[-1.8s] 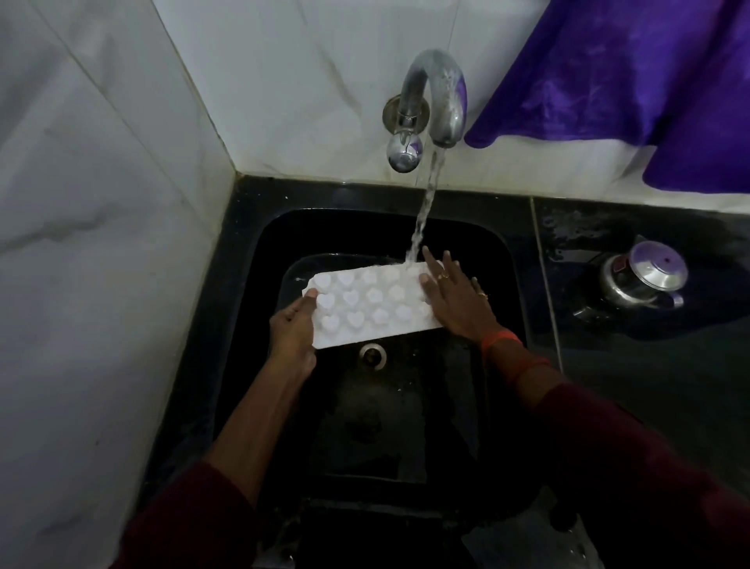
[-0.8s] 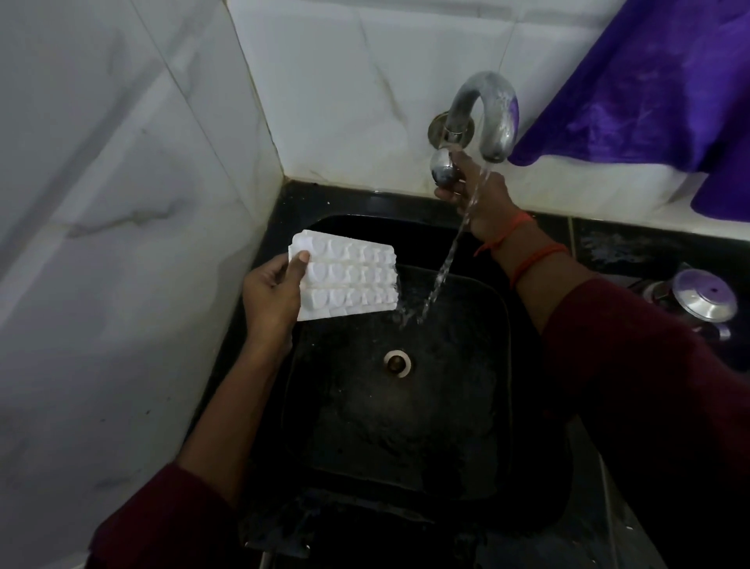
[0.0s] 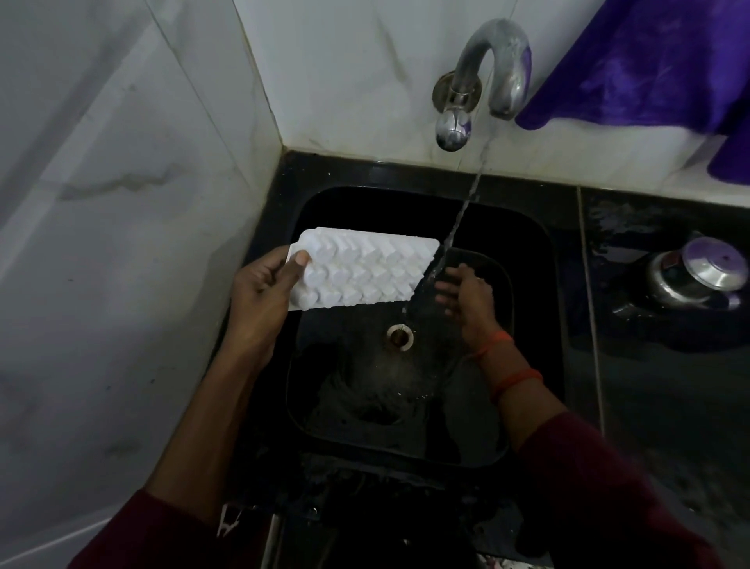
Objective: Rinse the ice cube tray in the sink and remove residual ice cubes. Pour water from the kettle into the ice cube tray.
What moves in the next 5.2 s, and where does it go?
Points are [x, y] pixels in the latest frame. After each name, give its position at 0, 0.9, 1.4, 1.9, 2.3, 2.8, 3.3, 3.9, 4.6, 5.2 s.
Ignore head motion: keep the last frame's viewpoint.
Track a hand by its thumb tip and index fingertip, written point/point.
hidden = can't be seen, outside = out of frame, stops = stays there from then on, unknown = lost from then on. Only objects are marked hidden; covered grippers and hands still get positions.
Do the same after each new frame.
white ice cube tray: [360, 269] [412, 290] [433, 249] [451, 249] [519, 306] [686, 382] [711, 371] stops
small steel kettle with lid: [696, 275] [696, 275] [696, 275] [696, 275] [696, 275] [696, 275] [696, 275] [696, 275] [711, 273] outside
left hand: [304, 253]/[319, 250] [325, 273]/[335, 256] [334, 237]/[315, 188] [345, 225]/[339, 185] [429, 268]/[415, 234] [584, 338]/[577, 318] [623, 344]/[610, 320] [621, 333]/[603, 311] [627, 345]/[607, 325] [621, 321]/[609, 307]
right hand: [460, 267]/[442, 273] [487, 292]/[475, 276] [536, 257]/[561, 223] [562, 261]/[589, 228] [623, 317]/[645, 285] outside outside outside/[730, 321] [749, 283]/outside outside

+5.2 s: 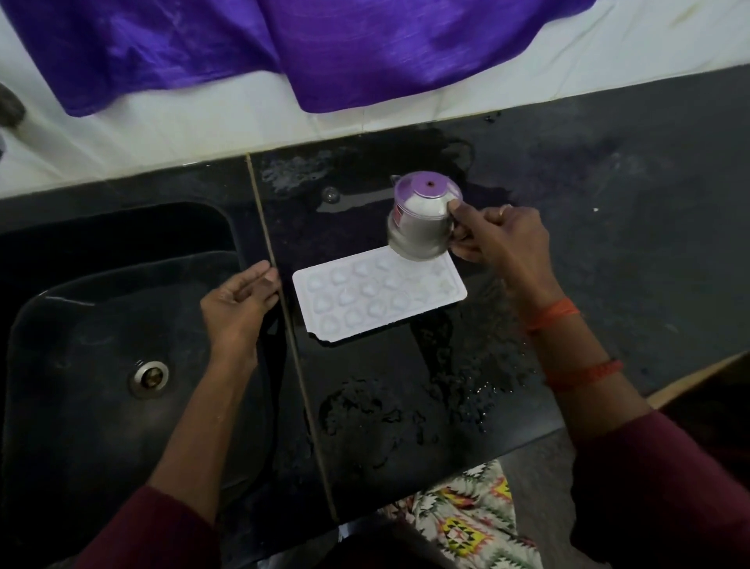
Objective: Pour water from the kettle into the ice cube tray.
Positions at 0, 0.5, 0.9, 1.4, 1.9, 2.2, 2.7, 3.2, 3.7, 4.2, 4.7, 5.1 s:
small steel kettle with lid: [423, 216] [471, 258] [474, 261] [477, 261] [477, 262] [477, 261] [479, 261] [476, 257] [487, 259] [492, 274] stops
left hand: [274, 278]/[269, 267] [308, 273]/[300, 252] [356, 330]/[322, 249] [358, 345]/[325, 248] [355, 344]/[323, 250] [355, 344]/[322, 252] [355, 344]/[321, 253] [353, 345]/[319, 254] [347, 347]/[312, 256] stops
right hand: [452, 203]/[454, 231] [495, 236]/[502, 265] [498, 235]/[508, 263] [494, 225]/[509, 246] [484, 220]/[505, 233] [481, 218]/[503, 237] [484, 219]/[506, 237] [488, 214]/[507, 237] [506, 221]/[521, 245] [495, 238]/[523, 244] [496, 234]/[526, 243] [498, 236]/[528, 249]

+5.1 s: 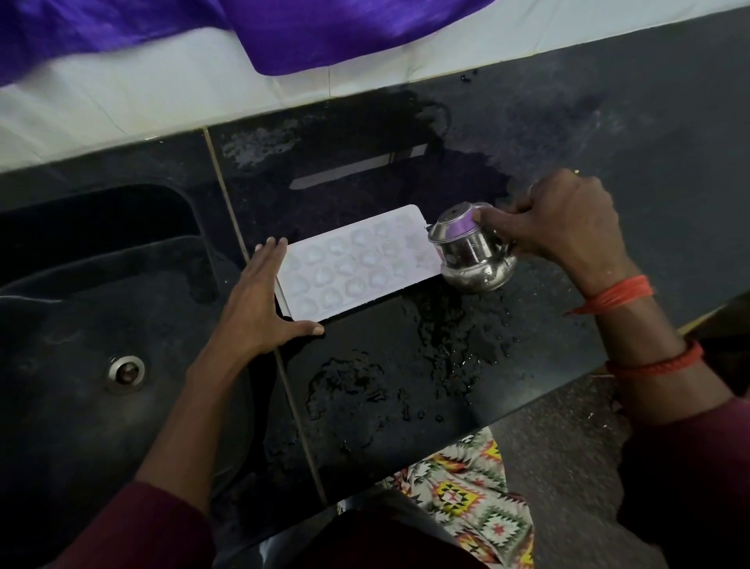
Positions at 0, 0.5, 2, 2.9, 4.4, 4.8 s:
small steel kettle with lid: [472, 246] [471, 250] [489, 271] [490, 274] [467, 261] [466, 265]
right hand: [474, 203]/[507, 215] [478, 208]/[509, 234] [490, 238]/[523, 241] [489, 238]/[534, 260] [459, 230]/[489, 233] [459, 234]/[491, 243]

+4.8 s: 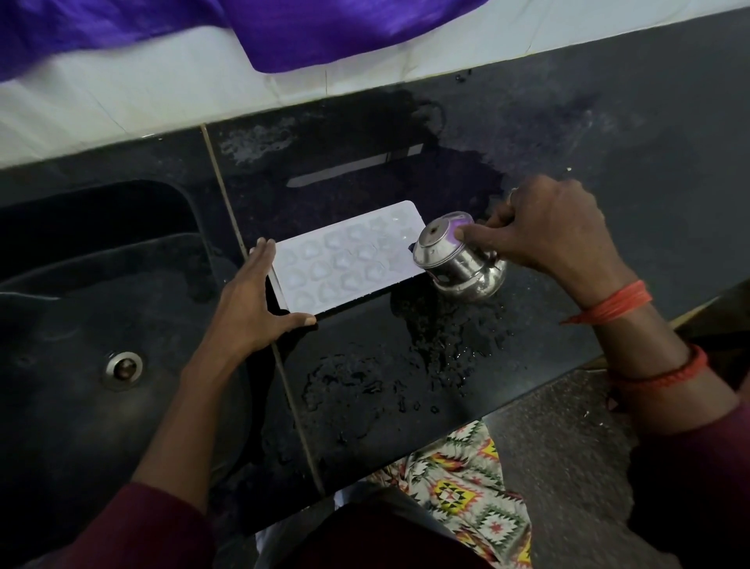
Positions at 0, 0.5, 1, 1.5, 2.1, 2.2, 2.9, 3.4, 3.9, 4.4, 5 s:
small steel kettle with lid: [459, 256] [461, 257] [457, 249] [448, 232] [448, 232] [448, 232] [449, 233] [449, 234] [442, 214] [435, 214] [435, 216]
right hand: [452, 225]/[483, 234] [454, 224]/[484, 233] [457, 217]/[485, 232] [450, 195]/[473, 203] [440, 196]/[470, 203] [439, 196]/[469, 203] [434, 199]/[466, 201] [434, 200]/[467, 202] [445, 174]/[468, 185] [422, 178]/[454, 178] [416, 180]/[455, 176]

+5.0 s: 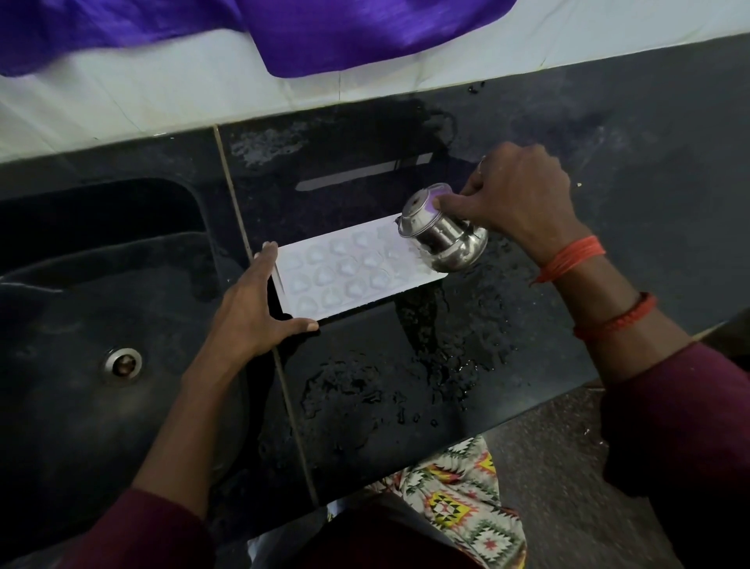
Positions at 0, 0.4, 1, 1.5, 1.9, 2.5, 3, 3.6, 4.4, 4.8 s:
small steel kettle with lid: [443, 228] [443, 228] [440, 223] [428, 220] [419, 224] [419, 222] [421, 222] [422, 220] [420, 223] [422, 231]
right hand: [426, 191]/[465, 188] [425, 194]/[465, 193] [436, 182]/[462, 192] [426, 182]/[452, 193] [409, 190]/[440, 196] [405, 187]/[439, 189] [406, 186]/[440, 185] [407, 188]/[441, 184] [409, 190]/[442, 190] [416, 202]/[446, 203]

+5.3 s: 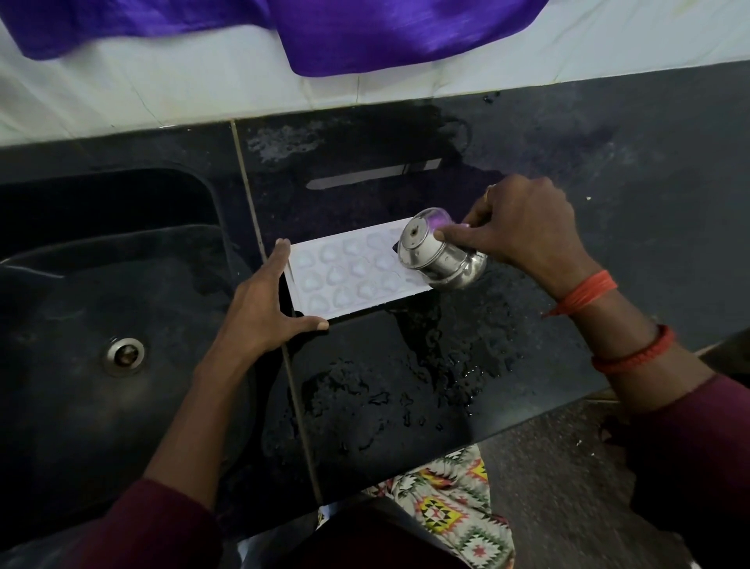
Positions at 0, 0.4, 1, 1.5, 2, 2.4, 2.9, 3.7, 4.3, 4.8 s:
small steel kettle with lid: [442, 249] [444, 247] [446, 247] [445, 247] [445, 245] [446, 246] [447, 243] [454, 263] stops
right hand: [434, 226]/[465, 224] [436, 225]/[466, 221] [436, 225]/[467, 221] [436, 225]/[466, 220] [437, 223]/[467, 216] [435, 224]/[466, 218] [441, 216]/[472, 213] [451, 247]/[481, 240] [451, 256]/[479, 248] [447, 253]/[476, 244]

